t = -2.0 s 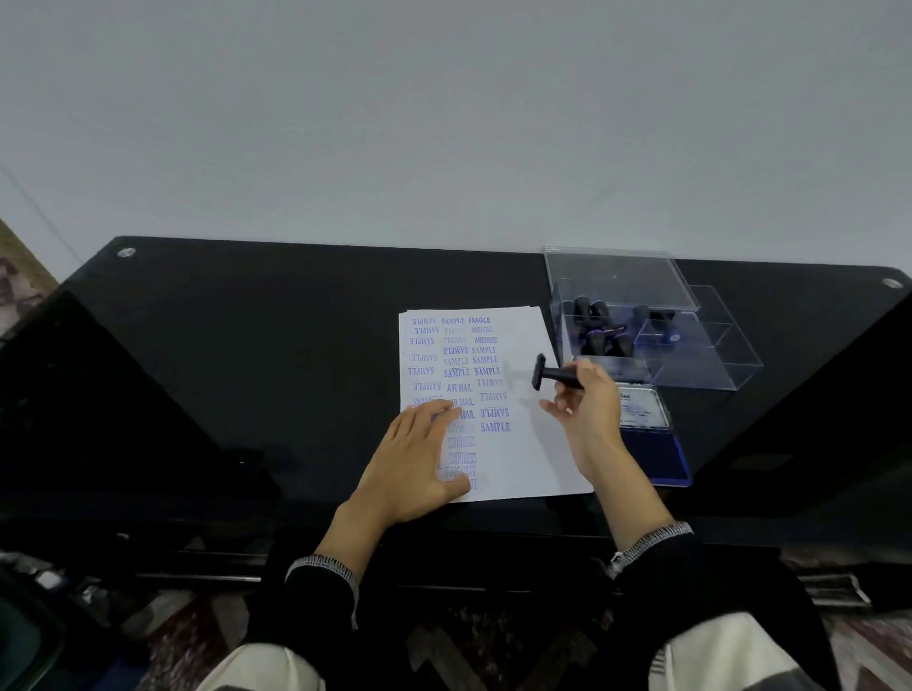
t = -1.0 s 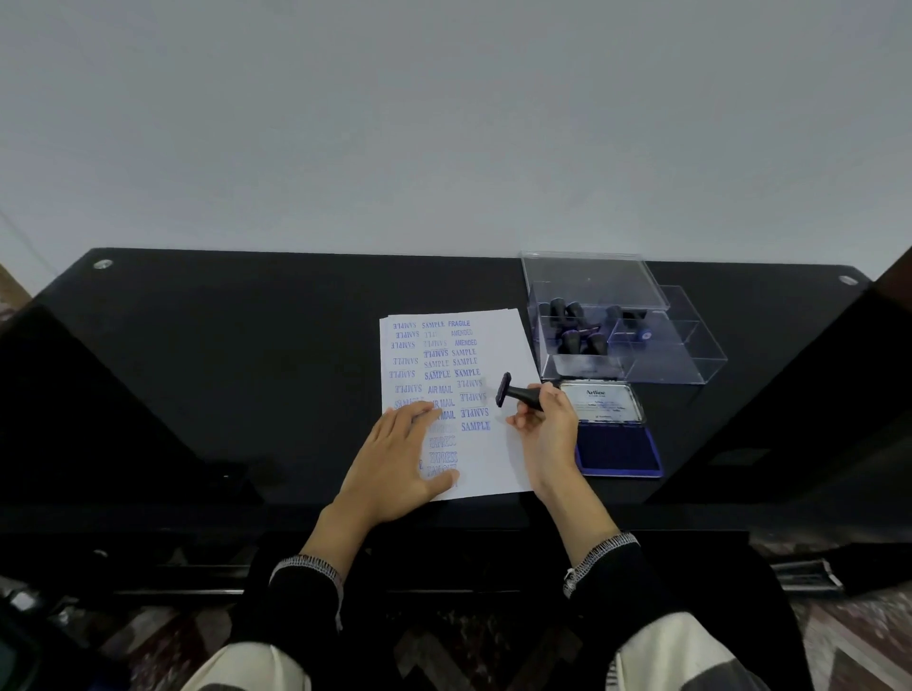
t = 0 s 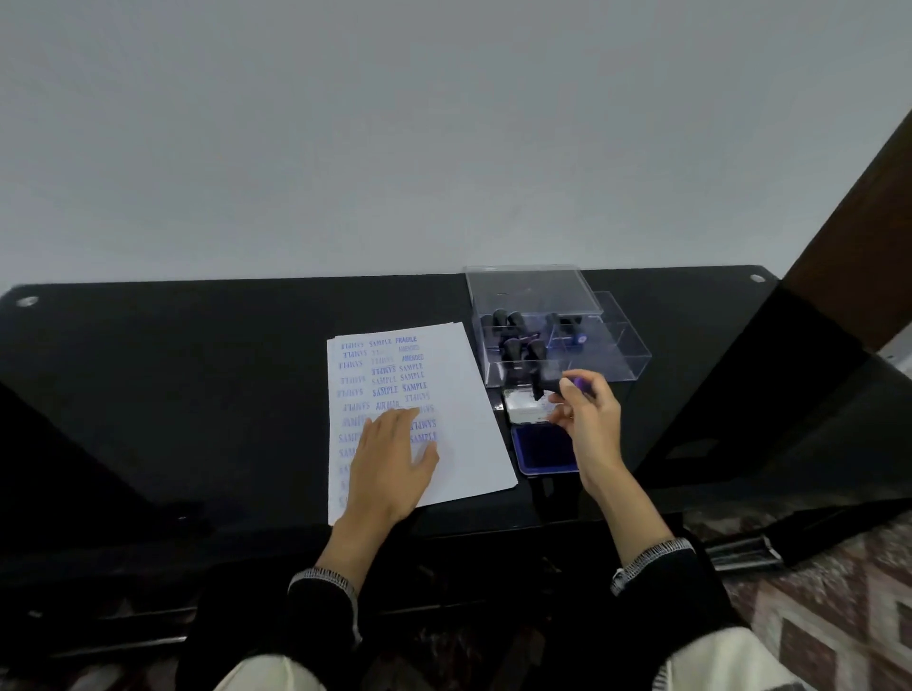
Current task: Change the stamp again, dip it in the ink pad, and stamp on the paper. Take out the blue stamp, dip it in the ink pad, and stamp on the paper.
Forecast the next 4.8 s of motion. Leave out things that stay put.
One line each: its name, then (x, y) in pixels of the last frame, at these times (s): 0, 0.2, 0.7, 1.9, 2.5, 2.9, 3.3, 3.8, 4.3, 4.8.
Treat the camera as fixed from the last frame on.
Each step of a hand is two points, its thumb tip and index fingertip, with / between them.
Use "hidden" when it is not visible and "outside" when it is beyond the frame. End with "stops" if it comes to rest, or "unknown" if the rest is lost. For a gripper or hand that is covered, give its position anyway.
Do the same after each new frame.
black stamp with purple top: (557, 385) (561, 366) (526, 327) (496, 354) stops
black stamp with blue top: hidden hidden hidden hidden hidden hidden hidden (547, 296) (549, 405) (580, 407)
left hand: (429, 435)/(414, 404) (434, 440)/(411, 407) (440, 444)/(412, 411) (439, 444)/(412, 409) (429, 388)/(428, 377) (432, 370)/(418, 351) (431, 369)/(423, 357) (446, 370)/(453, 369) (536, 425)/(533, 406) (541, 459)/(510, 404)
right hand: (563, 384)/(558, 378) (558, 361)/(554, 353) (515, 322)/(519, 317) (489, 344)/(506, 337) (528, 321)/(522, 320) (498, 306)/(503, 316) (485, 315)/(504, 313) (534, 296)/(544, 291) (557, 390)/(553, 382) (599, 398)/(596, 402)

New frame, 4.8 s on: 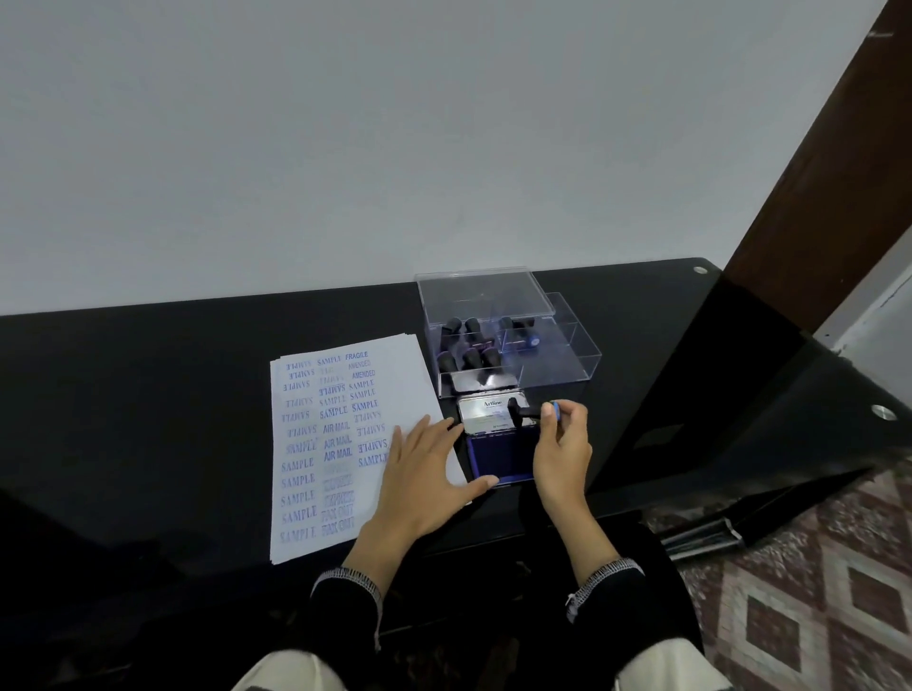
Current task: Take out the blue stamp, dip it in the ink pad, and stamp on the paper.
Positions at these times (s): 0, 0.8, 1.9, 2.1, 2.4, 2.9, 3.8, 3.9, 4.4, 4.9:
black stamp with blue top: (532, 413) (507, 416) (496, 428) (495, 423) (496, 428) (498, 430) (494, 420) stops
left hand: (495, 470)/(463, 415) (477, 484)/(460, 425) stops
right hand: (550, 403)/(547, 407) (516, 402)/(510, 397) (504, 437)/(494, 413) (503, 433)/(491, 409) (505, 442)/(494, 412) (502, 441)/(493, 412) (502, 426)/(492, 410) stops

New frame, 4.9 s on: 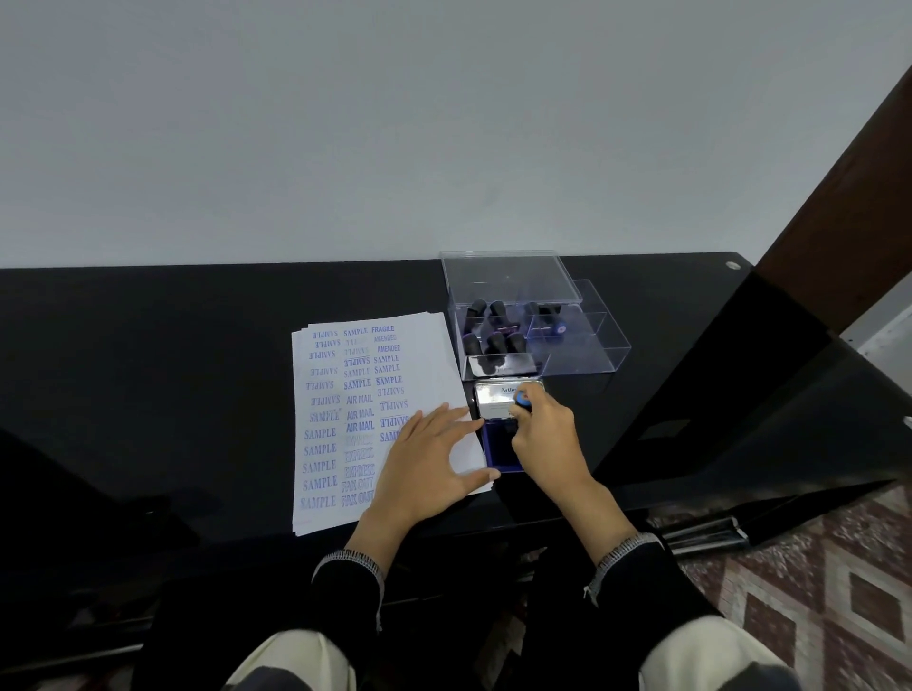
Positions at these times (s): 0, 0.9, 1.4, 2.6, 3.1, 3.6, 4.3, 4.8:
black stamp with blue top: (519, 409) (519, 405) (525, 422) (455, 404) (428, 408) (392, 430) stops
left hand: (499, 466)/(484, 412) (499, 466)/(484, 411) (498, 466)/(484, 410) (311, 419)/(331, 394) (326, 425)/(336, 404) (351, 444)/(362, 423) (353, 445)/(372, 434) (350, 449)/(376, 442)
right hand: (528, 417)/(516, 401) (522, 411)/(515, 396) (527, 430)/(519, 407) (465, 391)/(457, 395) (433, 392)/(430, 399) (384, 423)/(394, 426) (382, 428)/(391, 429) (383, 431)/(391, 431)

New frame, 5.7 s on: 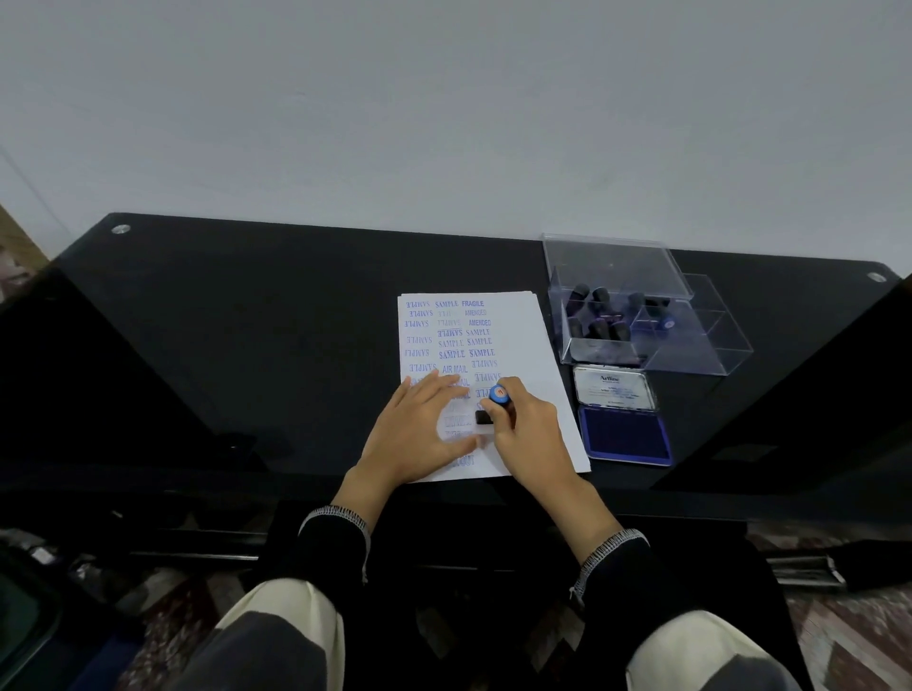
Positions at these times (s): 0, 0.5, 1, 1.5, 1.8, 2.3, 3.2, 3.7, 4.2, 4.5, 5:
black stamp with blue top: (494, 406) (495, 406) (494, 402) (493, 402) (493, 404) (493, 402) (493, 403) (492, 401) (541, 384) (549, 396) (543, 390)
left hand: (481, 434)/(465, 386) (461, 419)/(466, 380) (459, 419)/(466, 380) (459, 419)/(466, 380) (459, 420)/(466, 380) (459, 420)/(466, 380) (461, 421)/(465, 379) (461, 421)/(465, 378) (461, 419)/(466, 380) (466, 422)/(467, 380) (486, 470)/(464, 376)
right hand: (490, 402)/(494, 402) (491, 404)/(495, 404) (489, 396)/(494, 397) (488, 397)/(494, 398) (487, 400)/(492, 401) (488, 398)/(495, 399) (489, 397)/(494, 398) (487, 396)/(492, 396) (551, 377)/(545, 385) (562, 394)/(555, 395) (554, 391)/(549, 387)

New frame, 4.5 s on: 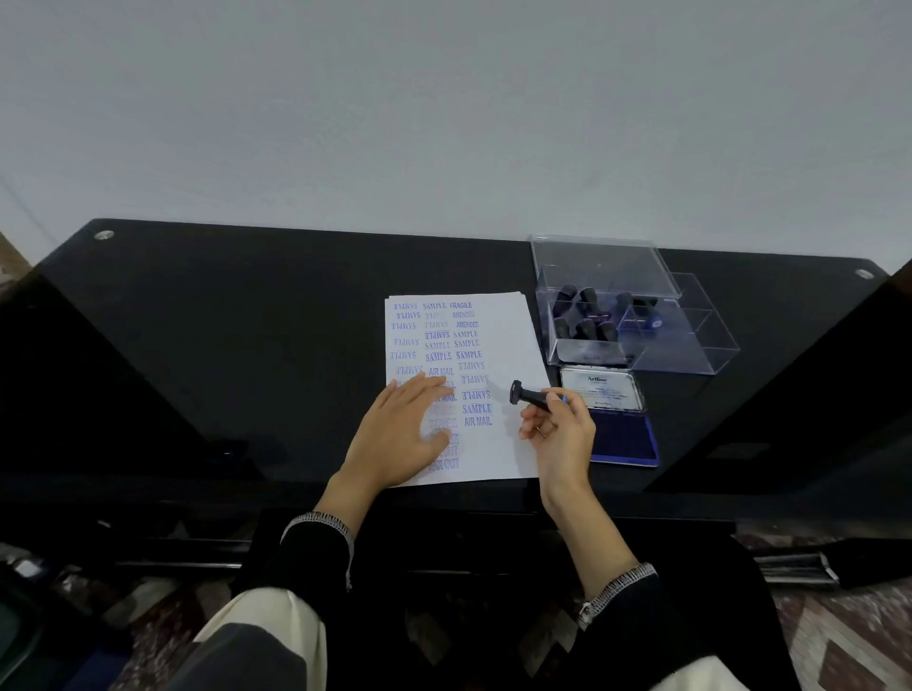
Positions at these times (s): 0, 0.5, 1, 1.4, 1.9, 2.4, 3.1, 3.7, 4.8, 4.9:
black stamp with blue top: (534, 398) (528, 392) (546, 379) (635, 410) (639, 422) (635, 424) stops
left hand: (451, 425)/(453, 383) (471, 474)/(450, 378) (482, 414)/(467, 371) (541, 426)/(536, 399) (556, 443)/(559, 415) (555, 443)/(558, 416) (582, 481)/(576, 420) (584, 482)/(577, 419) (599, 459)/(572, 398) (596, 457)/(569, 396)
right hand: (547, 396)/(540, 397) (540, 393)/(534, 389) (555, 381)/(552, 377) (644, 395)/(633, 407) (631, 414)/(635, 427) (629, 421)/(631, 425) (621, 418)/(631, 429) (623, 422)/(630, 427) (621, 410)/(627, 414) (623, 414)/(629, 422)

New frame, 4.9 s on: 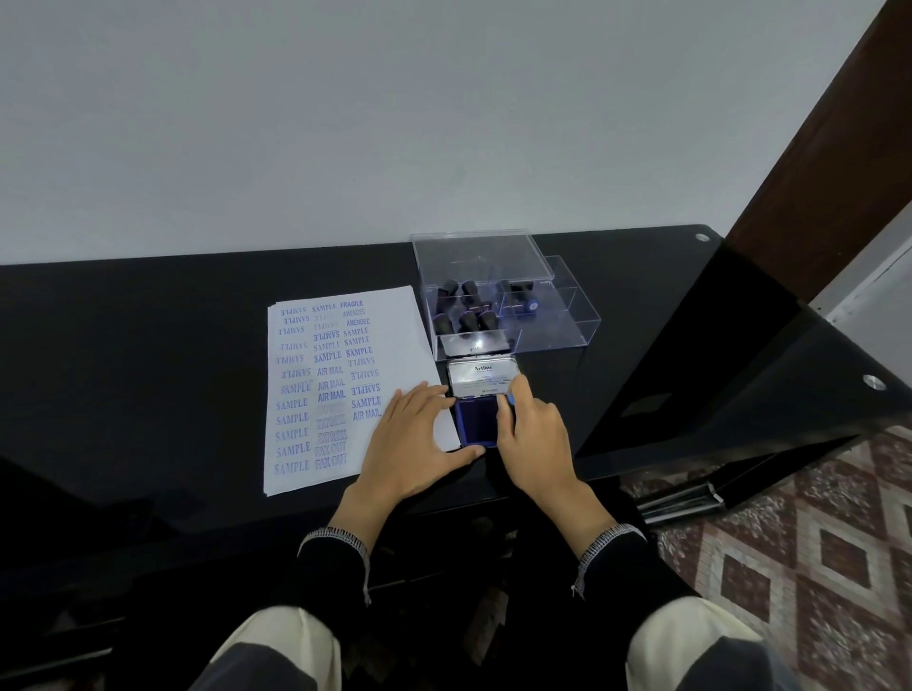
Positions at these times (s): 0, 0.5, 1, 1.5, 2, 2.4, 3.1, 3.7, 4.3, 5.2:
black stamp with blue top: (510, 400) (508, 397) (512, 402) (509, 398) (512, 407) (510, 405) (512, 408) (494, 381) (391, 381) (369, 382)
left hand: (484, 444)/(456, 390) (484, 444)/(454, 392) (474, 418)/(457, 395) (452, 414)/(455, 394) (452, 413)/(453, 393) (453, 413)/(454, 393) (452, 413)/(454, 393) (388, 389)/(403, 368) (294, 426)/(300, 398) (323, 433)/(313, 393)
right hand: (503, 398)/(507, 404) (502, 392)/(506, 395) (503, 398)/(507, 401) (501, 393)/(506, 396) (505, 404)/(508, 408) (503, 401)/(506, 407) (504, 404)/(508, 410) (503, 361)/(495, 375) (401, 365)/(388, 382) (368, 366)/(374, 380)

